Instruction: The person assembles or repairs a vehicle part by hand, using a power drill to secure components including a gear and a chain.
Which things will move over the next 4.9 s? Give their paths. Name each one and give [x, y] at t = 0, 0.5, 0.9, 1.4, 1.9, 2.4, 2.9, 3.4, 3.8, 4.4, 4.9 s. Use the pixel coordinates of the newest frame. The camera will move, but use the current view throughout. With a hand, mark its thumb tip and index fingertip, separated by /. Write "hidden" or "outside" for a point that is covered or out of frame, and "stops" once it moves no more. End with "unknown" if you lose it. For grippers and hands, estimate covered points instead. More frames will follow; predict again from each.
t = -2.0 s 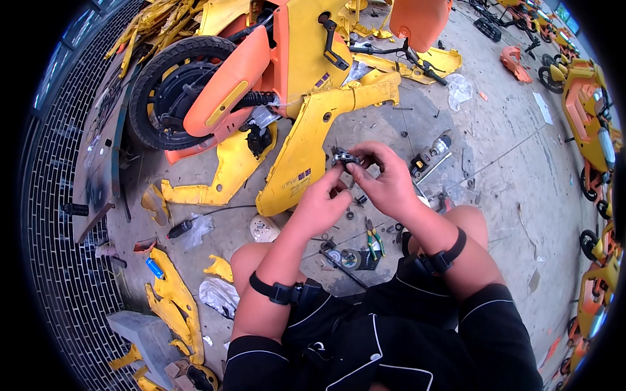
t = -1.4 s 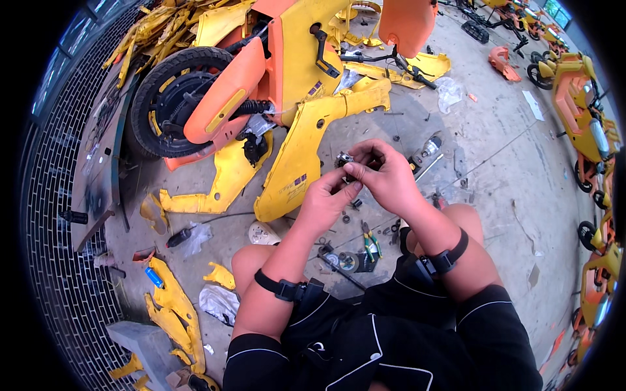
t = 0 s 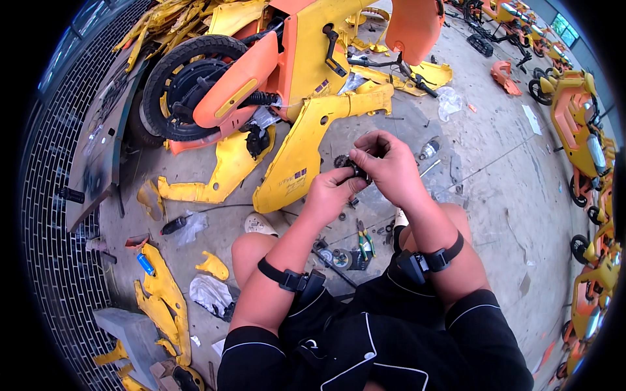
black toothed sprocket: [359, 171] [363, 175] [364, 170] [366, 170] [366, 170] [358, 166] [354, 178] [345, 171] [347, 170] [343, 165] [346, 169]
short metal roller chain: [356, 166] [367, 173] [369, 168] [371, 168] [371, 167] [364, 163] [360, 182] [353, 162] [351, 158] [347, 164] [347, 167]
left hand: [364, 182]/[364, 178] [362, 174]/[365, 180] [373, 186]/[371, 175] [372, 184]/[373, 175] [374, 184]/[372, 176] [362, 177]/[363, 175] [341, 188]/[349, 181] [333, 176]/[341, 169] [331, 175]/[341, 166] [345, 177]/[346, 165] [341, 198]/[355, 170]
right hand: [354, 154]/[358, 147] [361, 149]/[364, 144] [366, 148]/[369, 143] [369, 146]/[370, 141] [370, 143]/[372, 138] [374, 148]/[375, 145] [371, 175]/[359, 159] [369, 177]/[361, 156] [361, 173]/[356, 154] [342, 196]/[346, 147] [345, 196]/[337, 147]

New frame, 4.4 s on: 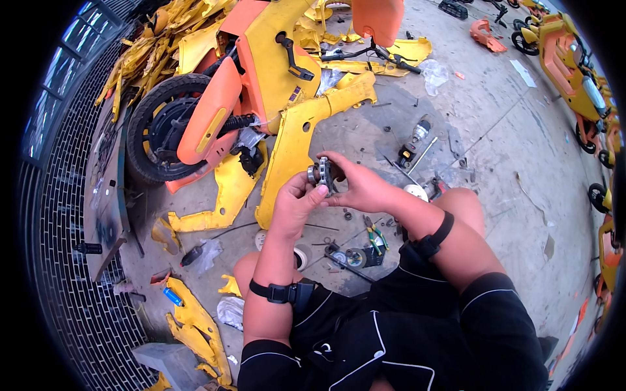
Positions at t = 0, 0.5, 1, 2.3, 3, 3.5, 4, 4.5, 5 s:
black toothed sprocket: [321, 175] [324, 178] [328, 186] [326, 151] [315, 149] [317, 153] [309, 152] [300, 152] [306, 155]
short metal roller chain: [325, 173] [324, 176] [328, 184] [328, 143] [316, 141] [318, 145] [310, 143] [300, 143] [306, 149]
left hand: [323, 187]/[325, 174] [323, 209]/[334, 177] [327, 213]/[339, 185] [342, 179]/[336, 149] [332, 180]/[324, 147] [332, 184]/[328, 152] [324, 181]/[318, 150] [319, 181]/[312, 150] [322, 186]/[320, 155]
right hand: [327, 205]/[322, 155] [328, 206]/[312, 157] [333, 215]/[315, 171] [348, 173]/[350, 156] [360, 196]/[369, 188] [333, 168]/[338, 152] [355, 192]/[360, 185] [328, 170]/[331, 157] [318, 167]/[321, 153]

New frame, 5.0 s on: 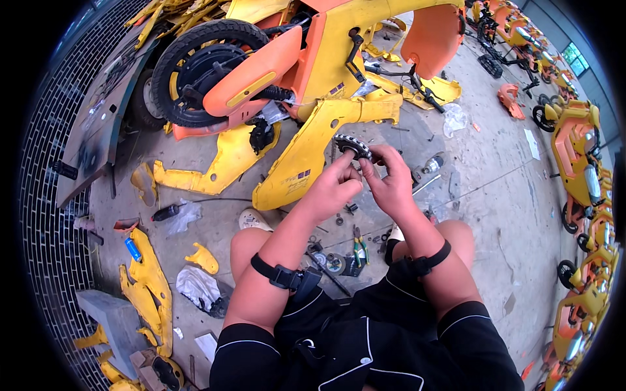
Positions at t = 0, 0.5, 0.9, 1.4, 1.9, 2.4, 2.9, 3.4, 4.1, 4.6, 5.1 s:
black toothed sprocket: [351, 150] [351, 151] [339, 148] [338, 147] [335, 147] [331, 146] [338, 149] [319, 143] [329, 148] [318, 144] [331, 152]
short metal roller chain: [354, 144] [354, 145] [344, 141] [342, 139] [339, 140] [324, 136] [342, 142] [310, 136] [334, 141] [310, 135] [335, 146]
left hand: [359, 184]/[363, 154] [359, 186]/[363, 155] [348, 179]/[347, 146] [348, 181]/[350, 145] [343, 181]/[344, 144] [339, 181]/[340, 143] [346, 182]/[349, 146] [331, 173]/[331, 148] [338, 181]/[339, 148] [328, 176]/[329, 139] [338, 185]/[342, 152]
right hand: [361, 164]/[368, 153] [361, 155]/[367, 146] [363, 202]/[369, 193] [358, 169]/[365, 159] [352, 170]/[358, 165] [356, 181]/[360, 176] [356, 167]/[362, 159] [360, 206]/[364, 203] [344, 168]/[351, 161] [351, 193]/[358, 187] [345, 167]/[352, 158]

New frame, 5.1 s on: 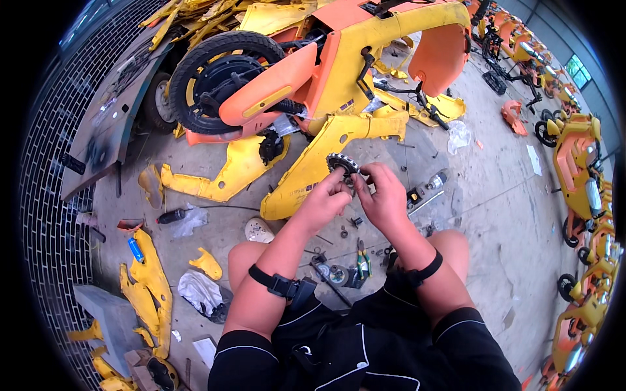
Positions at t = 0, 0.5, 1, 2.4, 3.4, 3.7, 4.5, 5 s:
black toothed sprocket: [342, 166] [337, 164] [345, 165] [361, 163] [347, 164] [350, 165] [363, 163] [375, 163]
short metal roller chain: [346, 160] [333, 156] [350, 158] [366, 158] [353, 174] [358, 164] [367, 183] [380, 165]
left hand: [348, 198]/[352, 167] [344, 195]/[345, 161] [352, 196]/[357, 173] [365, 193]/[369, 170] [347, 190]/[357, 170] [350, 193]/[361, 169] [360, 188]/[370, 166] [374, 187]/[383, 167]
right hand: [355, 181]/[362, 172] [373, 233]/[379, 229] [358, 183]/[367, 173] [369, 179]/[378, 170] [362, 226]/[362, 221] [361, 183]/[365, 172] [371, 225]/[373, 224] [375, 187]/[381, 171]

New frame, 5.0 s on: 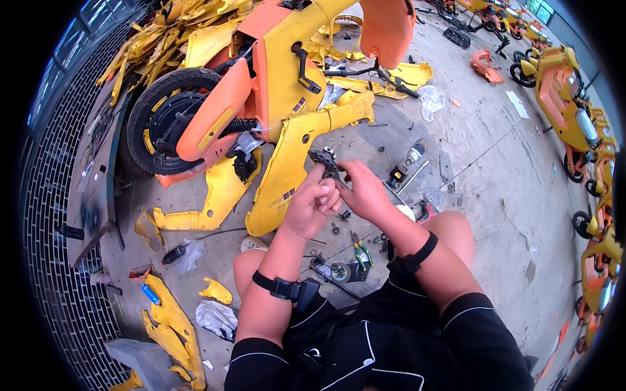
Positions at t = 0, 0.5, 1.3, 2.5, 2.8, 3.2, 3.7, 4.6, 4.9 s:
black toothed sprocket: [323, 161] [317, 165] [310, 156] [300, 158] [298, 159] [308, 181] [332, 191] stops
short metal roller chain: [333, 160] [327, 164] [336, 166] hidden hidden [330, 198] [334, 175] [325, 166] [325, 161]
left hand: [327, 187]/[335, 162] [318, 189]/[327, 163] [323, 193]/[315, 149] [316, 201]/[305, 152] [316, 196]/[305, 155] [316, 200]/[318, 186] [336, 206]/[337, 196] [337, 206]/[334, 197] [340, 208]/[339, 202]
right hand: [336, 183]/[339, 165] [326, 180]/[326, 184] [343, 200]/[328, 168] [327, 203]/[312, 172] [328, 199]/[327, 188] [330, 170]/[333, 154] [328, 159]/[325, 146] [347, 149]/[327, 130] [343, 134]/[324, 117]

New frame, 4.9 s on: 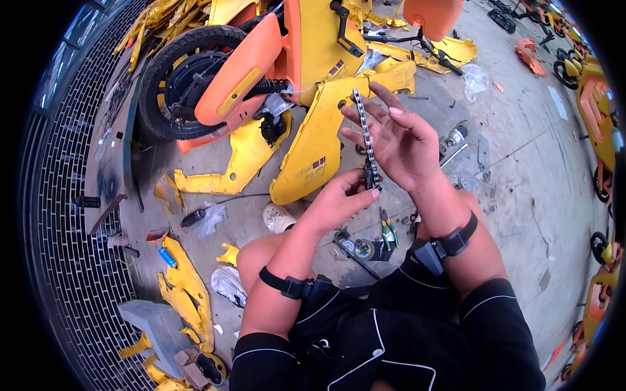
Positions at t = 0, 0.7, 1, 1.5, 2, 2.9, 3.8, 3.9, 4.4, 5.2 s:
black toothed sprocket: [370, 176] [378, 181] [382, 178] [374, 163] [366, 150] [367, 176] [367, 180] [365, 178] [352, 173] [346, 148]
short metal roller chain: [367, 137] [382, 138] [383, 141] [378, 150] [372, 141] [366, 139] [369, 175] [363, 173] [344, 166] [335, 146]
left hand: [378, 193]/[377, 184] [387, 200]/[387, 191] [392, 200]/[391, 181] [390, 199]/[388, 168] [386, 191]/[379, 161] [374, 189]/[377, 174] [373, 203]/[383, 185] [368, 198]/[378, 180] [334, 177]/[358, 173] [342, 169]/[354, 144]
right hand: [394, 110]/[370, 86] [408, 114]/[379, 86] [425, 145]/[390, 94] [426, 152]/[385, 103] [410, 129]/[374, 96] [395, 123]/[368, 90] [381, 156]/[370, 139] [373, 197]/[363, 143] [352, 207]/[355, 145] [354, 181]/[351, 134]

